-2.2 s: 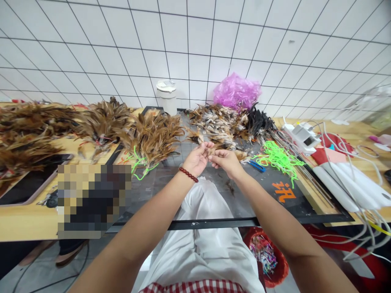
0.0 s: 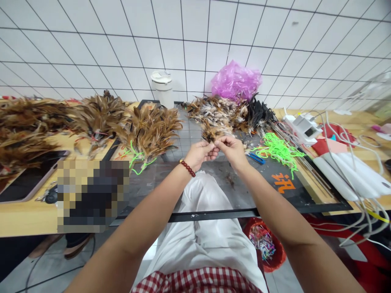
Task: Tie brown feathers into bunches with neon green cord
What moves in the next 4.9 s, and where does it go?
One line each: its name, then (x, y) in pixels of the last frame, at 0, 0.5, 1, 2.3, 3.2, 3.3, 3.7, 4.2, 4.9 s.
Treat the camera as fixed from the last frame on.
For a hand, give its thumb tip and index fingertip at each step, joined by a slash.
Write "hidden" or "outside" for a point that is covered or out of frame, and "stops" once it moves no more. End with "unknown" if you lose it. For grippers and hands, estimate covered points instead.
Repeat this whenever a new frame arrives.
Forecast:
small bunch of brown feathers: (210, 135) (207, 133) (215, 136) (193, 124) (209, 133) (208, 133) (185, 126) (189, 126) (200, 130)
left hand: (217, 144)/(215, 147) (214, 143)/(214, 146) (223, 147)/(221, 151) (200, 131)/(200, 136) (213, 142)/(213, 145) (213, 142)/(212, 145) (193, 131)/(193, 135) (197, 132)/(196, 138) (205, 138)/(205, 142)
right hand: (216, 142)/(217, 144) (243, 145)/(243, 150) unknown

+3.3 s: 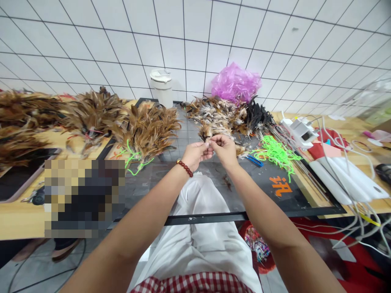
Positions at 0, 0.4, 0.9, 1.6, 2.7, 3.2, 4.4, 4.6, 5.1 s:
small bunch of brown feathers: (206, 133) (184, 126) (188, 127) (199, 131) (197, 130) (194, 129) (202, 132) (202, 133) (206, 133)
left hand: (211, 143)/(211, 146) (192, 131)/(191, 136) (195, 133)/(195, 139) (204, 139)/(203, 143) (203, 138)/(204, 141) (202, 136)/(202, 140) (208, 139)/(206, 144) (208, 140)/(206, 145) (211, 144)/(208, 147)
right hand: (209, 141)/(211, 141) (205, 146)/(205, 144) (207, 146)/(207, 148) (205, 140)/(205, 141) (225, 132)/(222, 125) (226, 137)/(223, 135) (211, 139)/(212, 145) (210, 141)/(214, 144) (210, 143)/(214, 142)

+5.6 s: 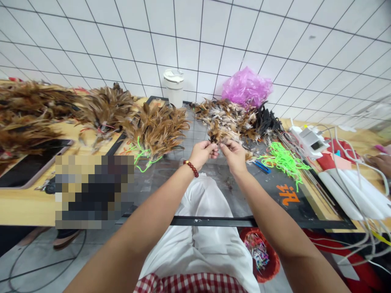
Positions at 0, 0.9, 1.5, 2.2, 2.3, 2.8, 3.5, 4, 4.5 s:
small bunch of brown feathers: (214, 134) (214, 134) (216, 138) (222, 141) (223, 142) (223, 142) (206, 130) (211, 132) (216, 136)
left hand: (217, 145)/(216, 149) (218, 144)/(217, 148) (220, 148)/(218, 150) (225, 154)/(221, 159) (225, 156)/(222, 160) (226, 152)/(223, 158) (211, 138)/(211, 143) (216, 142)/(217, 146) (222, 146)/(222, 150)
right hand: (221, 144)/(222, 146) (220, 145)/(222, 149) (220, 146)/(221, 150) (221, 151)/(220, 155) (222, 152)/(222, 156) (219, 146)/(224, 154) (218, 168)/(219, 170) (224, 144)/(225, 147) (221, 148)/(218, 148)

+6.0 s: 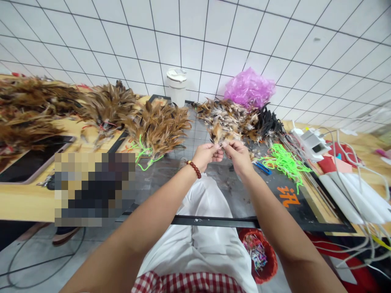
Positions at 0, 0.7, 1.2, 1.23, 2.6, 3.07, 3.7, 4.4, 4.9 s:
small bunch of brown feathers: (216, 136) (202, 129) (202, 130) (203, 130) (204, 128) (204, 128) (203, 128) (214, 130) (221, 136)
left hand: (222, 144)/(221, 150) (208, 137)/(210, 141) (209, 138)/(210, 141) (209, 138)/(210, 141) (209, 139)/(211, 141) (210, 138)/(211, 141) (210, 137)/(211, 141) (218, 139)/(219, 142) (224, 146)/(224, 148)
right hand: (224, 144)/(225, 147) (228, 143)/(225, 143) (243, 144)/(240, 140) (245, 146)/(241, 143) (237, 148)/(234, 146) (241, 149)/(238, 149) (244, 145)/(239, 143) (235, 144)/(237, 147) (236, 143)/(239, 147)

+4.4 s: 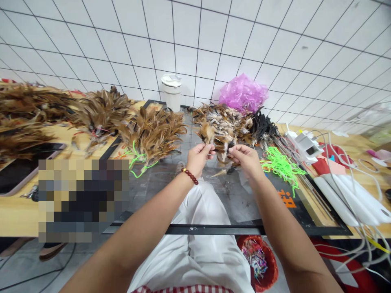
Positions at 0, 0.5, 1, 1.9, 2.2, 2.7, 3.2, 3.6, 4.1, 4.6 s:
small bunch of brown feathers: (208, 135) (216, 141) (222, 144) (209, 138) (212, 141) (216, 144) (217, 142) (228, 147) (215, 141) (227, 148)
left hand: (213, 145)/(214, 148) (219, 151)/(219, 153) (221, 154)/(221, 156) (215, 148)/(215, 151) (215, 151)/(216, 154) (220, 156)/(220, 159) (222, 155)/(220, 158) (227, 164)/(228, 167) (219, 151)/(218, 155) (228, 162)/(227, 167)
right hand: (230, 149)/(232, 152) (231, 148)/(234, 152) (230, 148)/(232, 151) (225, 151)/(226, 151) (225, 151)/(225, 151) (222, 154)/(221, 153) (223, 154)/(222, 153) (224, 157)/(225, 163) (221, 155)/(221, 154) (222, 156)/(223, 159)

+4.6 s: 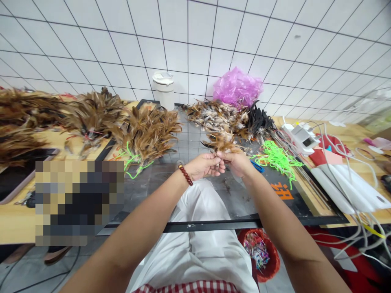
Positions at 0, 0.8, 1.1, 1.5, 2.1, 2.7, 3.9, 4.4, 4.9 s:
small bunch of brown feathers: (221, 144) (192, 130) (199, 134) (212, 140) (213, 140) (208, 137) (195, 135) (189, 131) (196, 132)
slender tan feather: (211, 172) (207, 176) (216, 155) hidden hidden hidden hidden hidden hidden
left hand: (223, 158)/(223, 163) (202, 138)/(202, 142) (206, 143)/(207, 145) (215, 151)/(216, 154) (215, 151)/(217, 154) (214, 147)/(214, 149) (205, 143)/(205, 144) (199, 138)/(199, 141) (207, 142)/(207, 145)
right hand: (216, 152)/(218, 155) (213, 174)/(211, 174) (218, 149)/(221, 151) (221, 146)/(223, 146) (217, 150)/(218, 151) (212, 155)/(214, 156) unknown

